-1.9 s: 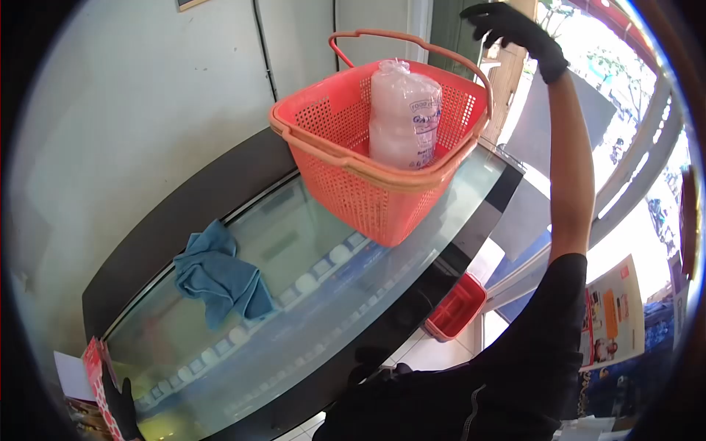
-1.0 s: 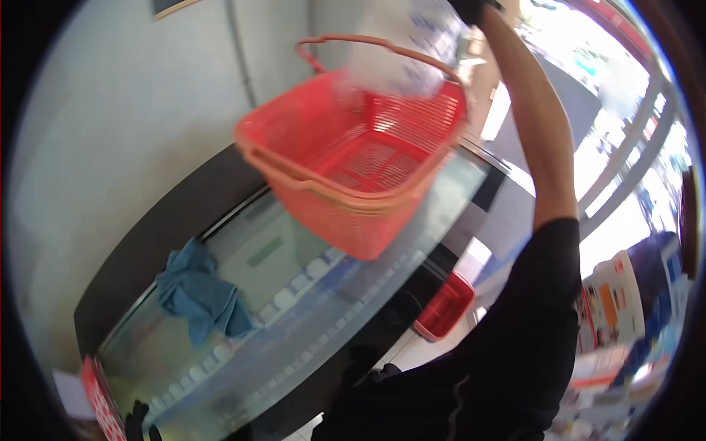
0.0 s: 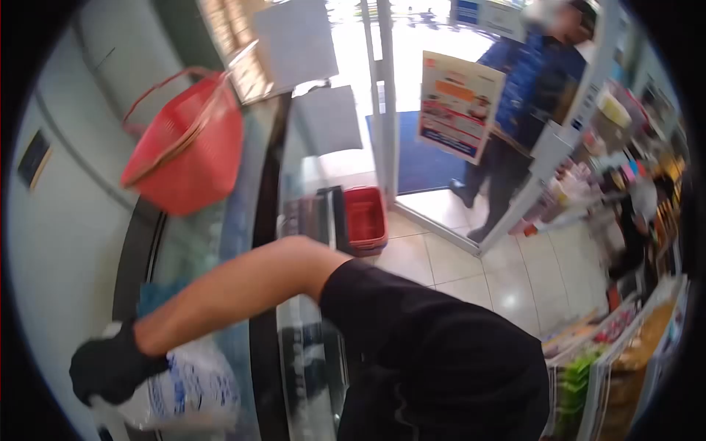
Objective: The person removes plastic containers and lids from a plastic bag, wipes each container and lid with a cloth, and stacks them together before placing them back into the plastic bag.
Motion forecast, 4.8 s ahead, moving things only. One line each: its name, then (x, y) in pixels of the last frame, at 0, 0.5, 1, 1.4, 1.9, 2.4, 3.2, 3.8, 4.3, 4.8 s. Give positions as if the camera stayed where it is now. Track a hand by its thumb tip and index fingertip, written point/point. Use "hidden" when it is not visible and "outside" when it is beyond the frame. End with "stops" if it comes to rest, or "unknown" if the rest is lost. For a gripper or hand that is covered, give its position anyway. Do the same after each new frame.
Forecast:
clear plastic bag of containers: (182, 386) (170, 411) (171, 418) (182, 408) (176, 389) (182, 401) (161, 349) (158, 349) (158, 356) (168, 358)
left hand: outside/(92, 420) (107, 405)/(86, 390) (91, 397)/(87, 388) (75, 403)/(64, 372) (110, 389)/(93, 371) (99, 387)/(90, 375) (96, 416)/(89, 403) (92, 414)/(86, 390) (151, 408)/(142, 387) (189, 407)/(174, 393)
right hand: (115, 403)/(102, 408) (121, 410)/(82, 381) (129, 417)/(105, 399) (116, 404)/(103, 381) (87, 369)/(80, 357) (110, 404)/(86, 360) (109, 279)/(109, 274) (122, 186)/(109, 170) (184, 368)/(136, 293) (214, 351)/(174, 309)

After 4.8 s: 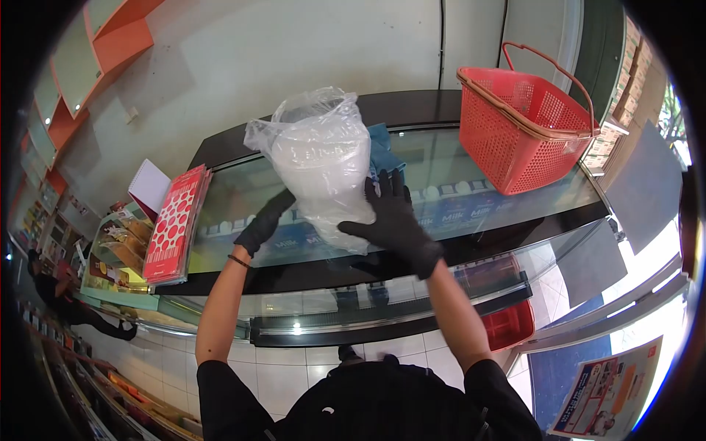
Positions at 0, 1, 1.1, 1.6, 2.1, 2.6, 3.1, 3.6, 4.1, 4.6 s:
clear plastic bag of containers: (322, 171) (330, 176) (328, 175) (329, 184) (315, 188) (327, 177) (322, 192) (326, 190) (324, 186) (333, 180)
left hand: (280, 198)/(288, 180) (318, 198)/(297, 162) (320, 204)/(304, 173) (257, 170)/(248, 149) (263, 180)/(253, 163) (305, 194)/(275, 136) (301, 190)/(273, 125) (304, 188)/(275, 128) (306, 191)/(276, 131) (309, 192)/(280, 132)
right hand: (345, 223)/(373, 172) (339, 210)/(356, 146) (341, 215)/(357, 153) (375, 165)/(406, 111) (334, 190)/(371, 125) (345, 172)/(350, 101) (293, 180)/(275, 132) (303, 172)/(277, 129) (300, 167)/(266, 127) (291, 148)/(270, 107)

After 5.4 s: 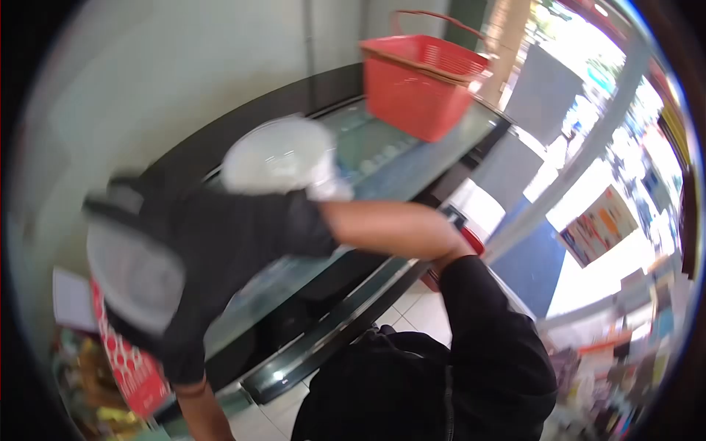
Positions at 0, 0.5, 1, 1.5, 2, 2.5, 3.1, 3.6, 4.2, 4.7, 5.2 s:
clear plastic bag of containers: (287, 165) (287, 165) (287, 165) (289, 188) (296, 172) (293, 160) (282, 195) (293, 170) (536, 61) (484, 42) (452, 34)
small stack of translucent round containers: (135, 270) (204, 302) stops
left hand: (156, 291)/(108, 295) (175, 312)/(128, 306) (149, 331)/(132, 298) (221, 205)/(221, 190) (189, 179)/(196, 156) (163, 37)/(156, 37) (283, 66)/(272, 65) (221, 163)/(194, 107) (123, 394)/(107, 382) unknown
right hand: (195, 344)/(102, 195) (213, 356)/(159, 293) (293, 197)/(276, 138) (333, 143)/(320, 123) (327, 87)/(314, 76) (339, 63)/(306, 31) (275, 164)/(258, 153) (298, 133)/(287, 122) (543, 22)/(536, 10) unknown

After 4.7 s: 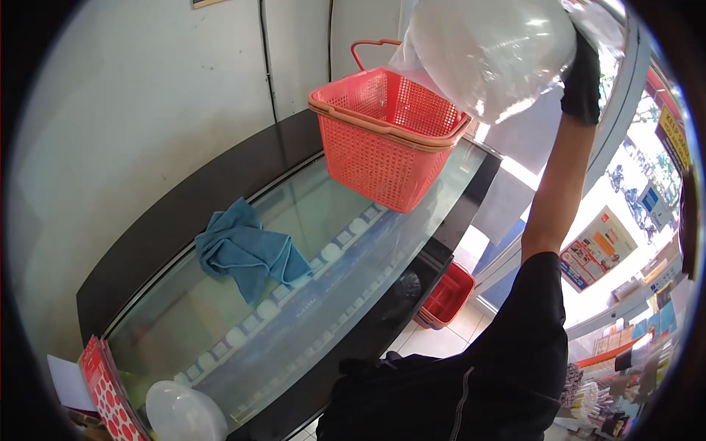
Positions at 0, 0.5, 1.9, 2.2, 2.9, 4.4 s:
clear plastic bag of containers: (481, 86) (429, 70) hidden hidden (381, 104) (381, 104)
small stack of translucent round containers: (185, 415) (185, 415) (186, 419) (187, 422) (173, 415) (174, 354)

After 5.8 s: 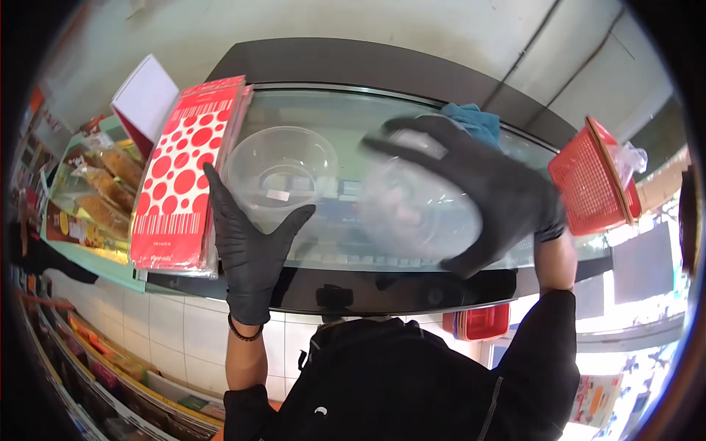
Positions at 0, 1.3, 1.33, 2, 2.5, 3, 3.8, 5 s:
blue cloth: (472, 123) (472, 123) (472, 123) (499, 131) (531, 79) (378, 276) (457, 300) (390, 313)
small stack of translucent round containers: (417, 149) (477, 163) (487, 163) (531, 176) stops
clear round plastic container: (419, 204) (363, 115) stops
clear round plastic container: (419, 212) (386, 216) (386, 216) (386, 216) (384, 185) (413, 207) (425, 282) (415, 318)
left hand: (306, 215)/(210, 167) (410, 260)/(403, 205) (417, 259)/(411, 205) (443, 265)/(440, 235) (376, 217)/(390, 191) (371, 241)/(388, 213) (430, 344)/(416, 305) (413, 358)/(397, 295)
right hand: (448, 249)/(388, 136) (491, 200)/(465, 125) (497, 199)/(474, 126) (530, 138)/(532, 120) (579, 91)/(576, 79) (455, 299)/(453, 270) (482, 367)/(490, 318) (466, 371)/(461, 362)

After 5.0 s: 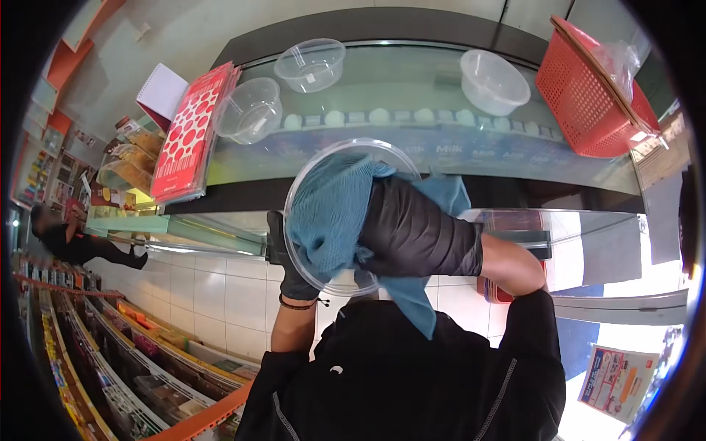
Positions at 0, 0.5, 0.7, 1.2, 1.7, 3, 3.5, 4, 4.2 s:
blue cloth: (342, 220) (280, 154) (262, 118) (316, 71) (332, 69) (309, 62) (363, 72) (373, 79) (394, 61)
clear round plastic container: (353, 217) (276, 154) (280, 132) (307, 151) (301, 140) (294, 88) (310, 108) (300, 115) (323, 99)
left hand: (294, 219)/(311, 179) (267, 164)/(266, 108) (279, 157)/(275, 101) (257, 151)/(273, 120) (212, 120)/(216, 99) (244, 115)/(211, 78) (289, 119)/(244, 54) (288, 123)/(263, 83) (327, 108)/(297, 56)
right hand: (358, 246)/(337, 223) (321, 212)/(310, 188) (302, 174)/(283, 138) (308, 98)/(300, 67) (330, 81)/(328, 71) (297, 61)/(299, 30) (347, 97)/(340, 69) (349, 89)/(350, 70) (374, 78)/(374, 50)

